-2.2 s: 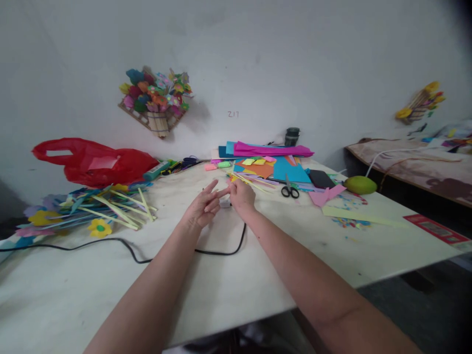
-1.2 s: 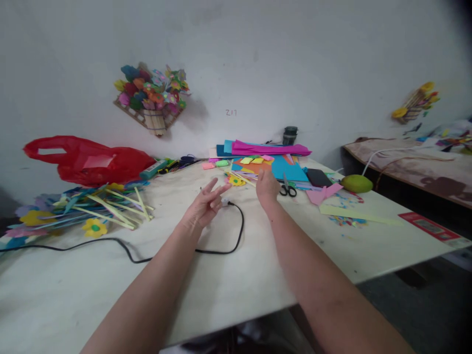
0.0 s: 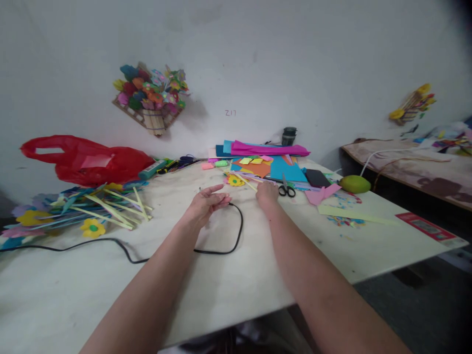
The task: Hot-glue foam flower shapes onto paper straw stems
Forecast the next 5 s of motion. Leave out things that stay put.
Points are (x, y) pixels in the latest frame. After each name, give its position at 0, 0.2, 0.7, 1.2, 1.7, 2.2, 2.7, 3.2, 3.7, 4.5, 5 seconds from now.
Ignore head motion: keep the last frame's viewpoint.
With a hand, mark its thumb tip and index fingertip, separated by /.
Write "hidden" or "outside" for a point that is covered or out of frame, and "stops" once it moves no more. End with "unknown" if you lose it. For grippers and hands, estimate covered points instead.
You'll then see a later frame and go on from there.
pale yellow paper straw: hidden hidden hidden (234, 188) (213, 199) (214, 224) (214, 232) (214, 233) (215, 234) (204, 229) (204, 214)
white hot glue gun: (221, 204) (221, 204) (221, 204) (221, 204) (221, 204) (221, 204) (221, 204) (221, 204) (221, 204) (221, 204) (208, 203)
left hand: (225, 197)/(223, 186) (223, 196)/(222, 186) (223, 195)/(220, 187) (216, 188)/(214, 189) (202, 183)/(205, 184) (225, 196)/(228, 200) (229, 199)/(231, 203) (229, 197)/(226, 198) (228, 197)/(224, 197) (216, 190)/(217, 193) (200, 188)/(201, 187)
right hand: (262, 188)/(259, 187) (259, 189)/(258, 188) (260, 187)/(257, 186) (237, 190)/(237, 192) (227, 196)/(229, 204) (229, 183)/(227, 189) (224, 185)/(227, 191) (223, 188)/(225, 193) (223, 188)/(223, 192) (220, 183)/(219, 189) (214, 205)/(211, 199)

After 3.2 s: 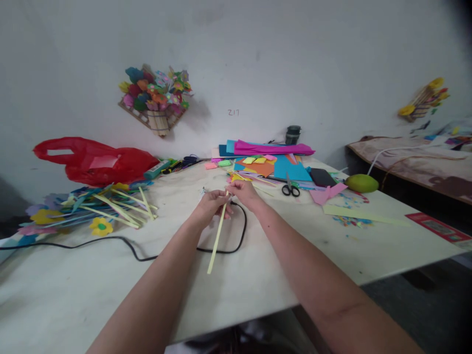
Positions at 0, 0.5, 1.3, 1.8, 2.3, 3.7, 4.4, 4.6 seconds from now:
pale yellow paper straw: (218, 232) (219, 234) (208, 228) (208, 213) (199, 213) (199, 225) stops
white hot glue gun: (224, 203) (224, 203) (224, 203) (213, 202) (216, 198) (241, 181) stops
left hand: (232, 197)/(230, 198) (232, 196)/(228, 197) (220, 189)/(221, 192) (204, 187)/(205, 186) (204, 187)/(203, 185) (213, 191)/(212, 195) stops
right hand: (226, 188)/(228, 192) (227, 187)/(227, 192) (224, 183)/(222, 188) (218, 204)/(215, 199) (227, 200)/(223, 193) (233, 185)/(238, 189) (231, 189)/(239, 196) (231, 189)/(240, 196)

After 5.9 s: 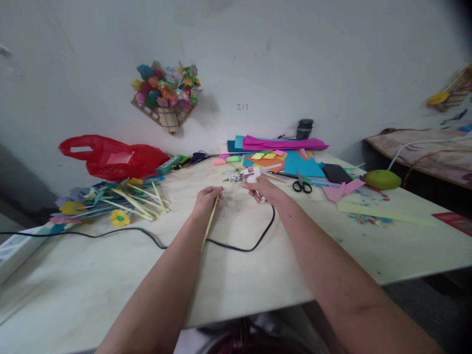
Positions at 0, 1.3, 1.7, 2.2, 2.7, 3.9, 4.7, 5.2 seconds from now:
pale yellow paper straw: (210, 219) (202, 212) (205, 211) (207, 210) (207, 213) (209, 212) (212, 215) (211, 216)
white hot glue gun: (250, 177) (225, 193) (221, 193) (232, 196) stops
yellow foam flower: (247, 175) (247, 175) (247, 175) (247, 175) (248, 171) hidden (246, 165) (243, 170)
left hand: (224, 187)/(222, 191) (209, 180)/(209, 182) (212, 181)/(213, 183) (215, 181)/(216, 184) (215, 181)/(216, 184) (216, 181)/(217, 185) (224, 183)/(224, 185) (225, 184)/(225, 184)
right hand: (241, 185)/(249, 190) (233, 199)/(229, 191) (232, 187)/(233, 186) (250, 180)/(249, 180) (256, 172)/(252, 172) (244, 178)/(243, 175) (254, 161)/(252, 164) unknown

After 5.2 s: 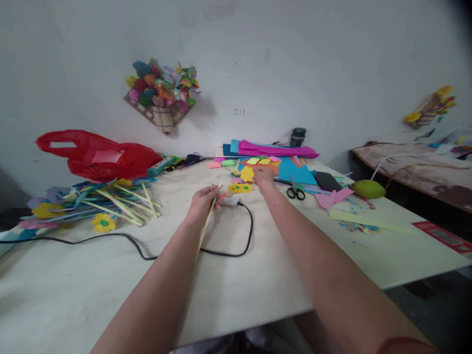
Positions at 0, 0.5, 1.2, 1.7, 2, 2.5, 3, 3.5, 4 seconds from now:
pale yellow paper straw: (206, 222) (207, 226) (217, 226) stops
yellow foam flower: (240, 176) (236, 182) (228, 187) (227, 187) (226, 186) (223, 185) (221, 184) (219, 188) (230, 189)
left hand: (222, 189)/(221, 189) (225, 188)/(220, 191) (224, 185)/(217, 193) (222, 187)/(215, 193) (223, 187)/(216, 193) (217, 180)/(217, 192) (226, 190)/(223, 193) (224, 192)/(223, 195) (225, 194)/(226, 196)

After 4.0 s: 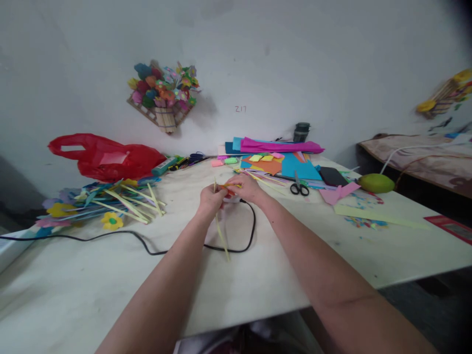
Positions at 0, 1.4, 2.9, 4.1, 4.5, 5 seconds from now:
pale yellow paper straw: (220, 224) (221, 225) (215, 226) (208, 228) stops
orange foam flower: (226, 190) (231, 186) (228, 184) (231, 178) (226, 180) (223, 181)
right hand: (227, 187)/(226, 190) (260, 176)/(260, 176) (233, 181)/(227, 170) (234, 177)/(233, 182) (230, 179)/(232, 186) (229, 182)/(224, 185)

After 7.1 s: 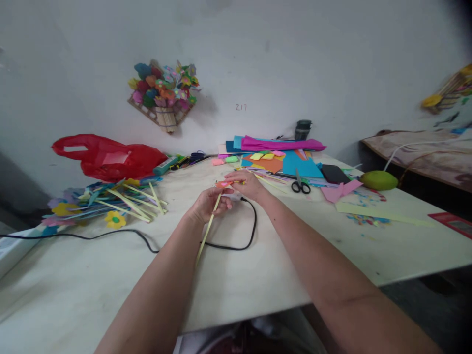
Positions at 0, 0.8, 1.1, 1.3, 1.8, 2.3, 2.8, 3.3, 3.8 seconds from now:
left hand: (224, 190)/(233, 193) (225, 188)/(229, 189) (225, 187)/(229, 188) (225, 187)/(230, 188) (226, 187)/(227, 188) (225, 187)/(225, 187) (226, 188)/(225, 188) (226, 185)/(222, 183) (225, 186)/(221, 184)
right hand: (233, 183)/(223, 183) (230, 182)/(228, 187) (230, 182)/(230, 189) (230, 183)/(230, 189) (229, 185)/(225, 186) (230, 183)/(227, 187) (230, 184)/(228, 189) (232, 182)/(223, 175) (234, 182)/(225, 172)

